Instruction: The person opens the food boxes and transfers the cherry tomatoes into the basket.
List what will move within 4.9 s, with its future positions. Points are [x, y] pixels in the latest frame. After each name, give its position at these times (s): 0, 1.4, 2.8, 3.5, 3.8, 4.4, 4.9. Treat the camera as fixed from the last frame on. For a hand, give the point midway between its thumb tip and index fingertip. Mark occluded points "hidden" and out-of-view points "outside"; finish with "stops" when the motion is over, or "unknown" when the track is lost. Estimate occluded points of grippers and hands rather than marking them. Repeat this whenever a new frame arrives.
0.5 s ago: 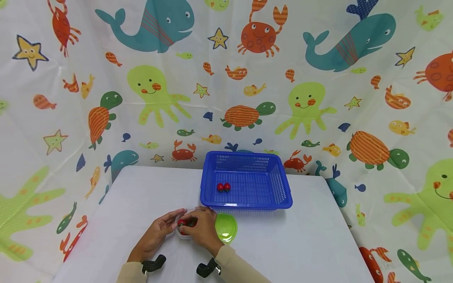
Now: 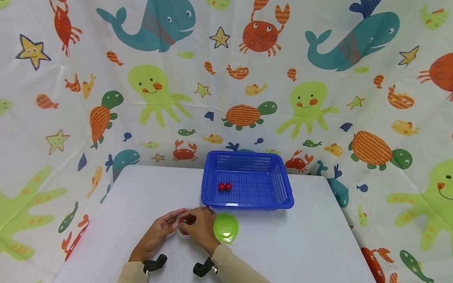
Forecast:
red cherry tomato: [183, 221] [190, 213] [226, 177] [230, 174] [231, 176] [234, 180] [234, 183]
right hand: [175, 221] [185, 212] [222, 176] [228, 175] [228, 177] [232, 181] [231, 183]

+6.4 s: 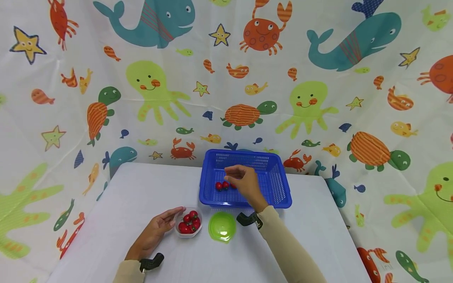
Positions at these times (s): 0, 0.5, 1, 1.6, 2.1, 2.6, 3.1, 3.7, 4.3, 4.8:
right hand: [221, 175] [211, 191] [200, 208] [193, 214] [190, 215] [188, 216] stops

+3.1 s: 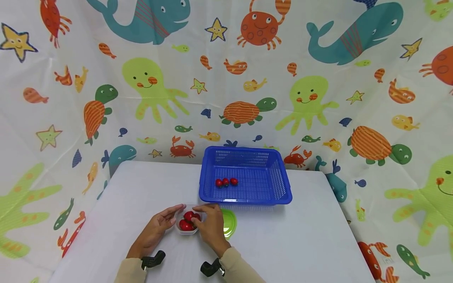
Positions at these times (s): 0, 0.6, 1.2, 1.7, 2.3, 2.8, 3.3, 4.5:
red cherry tomato: [196, 216] [196, 217] [196, 216] [196, 217] [196, 204] [208, 190] [217, 185] [238, 172]
right hand: [187, 215] [184, 217] [184, 215] [185, 215] [190, 205] [201, 192] [209, 185] [233, 171]

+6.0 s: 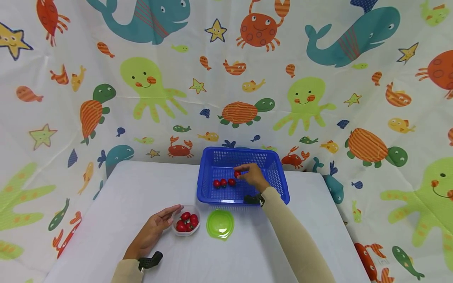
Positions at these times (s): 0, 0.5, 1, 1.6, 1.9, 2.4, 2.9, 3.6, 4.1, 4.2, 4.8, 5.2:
right hand: [232, 174] [235, 177] [234, 180] [234, 171] [231, 166] [218, 180] [205, 200] [192, 216] [186, 221] stops

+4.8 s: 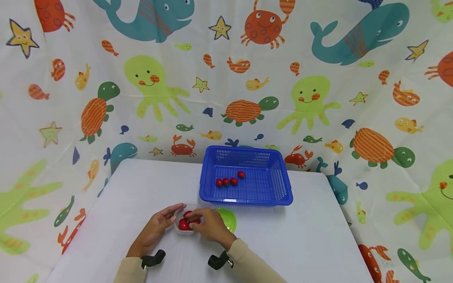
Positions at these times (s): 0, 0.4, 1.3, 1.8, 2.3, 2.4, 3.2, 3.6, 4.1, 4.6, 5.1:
red cherry tomato: [195, 221] [194, 221] [193, 224] [192, 224] [189, 225] [188, 225] [189, 220] [195, 211] [204, 201] [217, 189] [227, 184]
right hand: [184, 223] [186, 222] [185, 228] [186, 229] [183, 228] [183, 229] [183, 221] [188, 213] [198, 203] [211, 190] [222, 186]

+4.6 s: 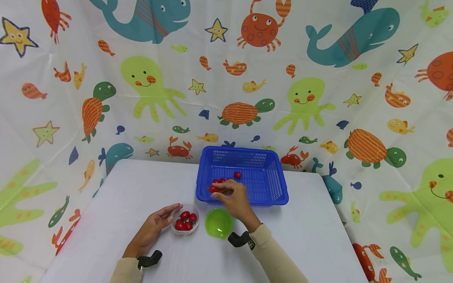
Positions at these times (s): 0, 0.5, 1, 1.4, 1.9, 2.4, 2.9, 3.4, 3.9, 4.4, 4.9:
red cherry tomato: [213, 189] [223, 185] [231, 181] [237, 177] [238, 177] [241, 176] [241, 177] [240, 179] stops
right hand: [208, 190] [218, 186] [228, 183] [233, 178] [236, 179] [238, 178] [238, 177] [237, 181] [238, 178] [230, 171] [211, 188]

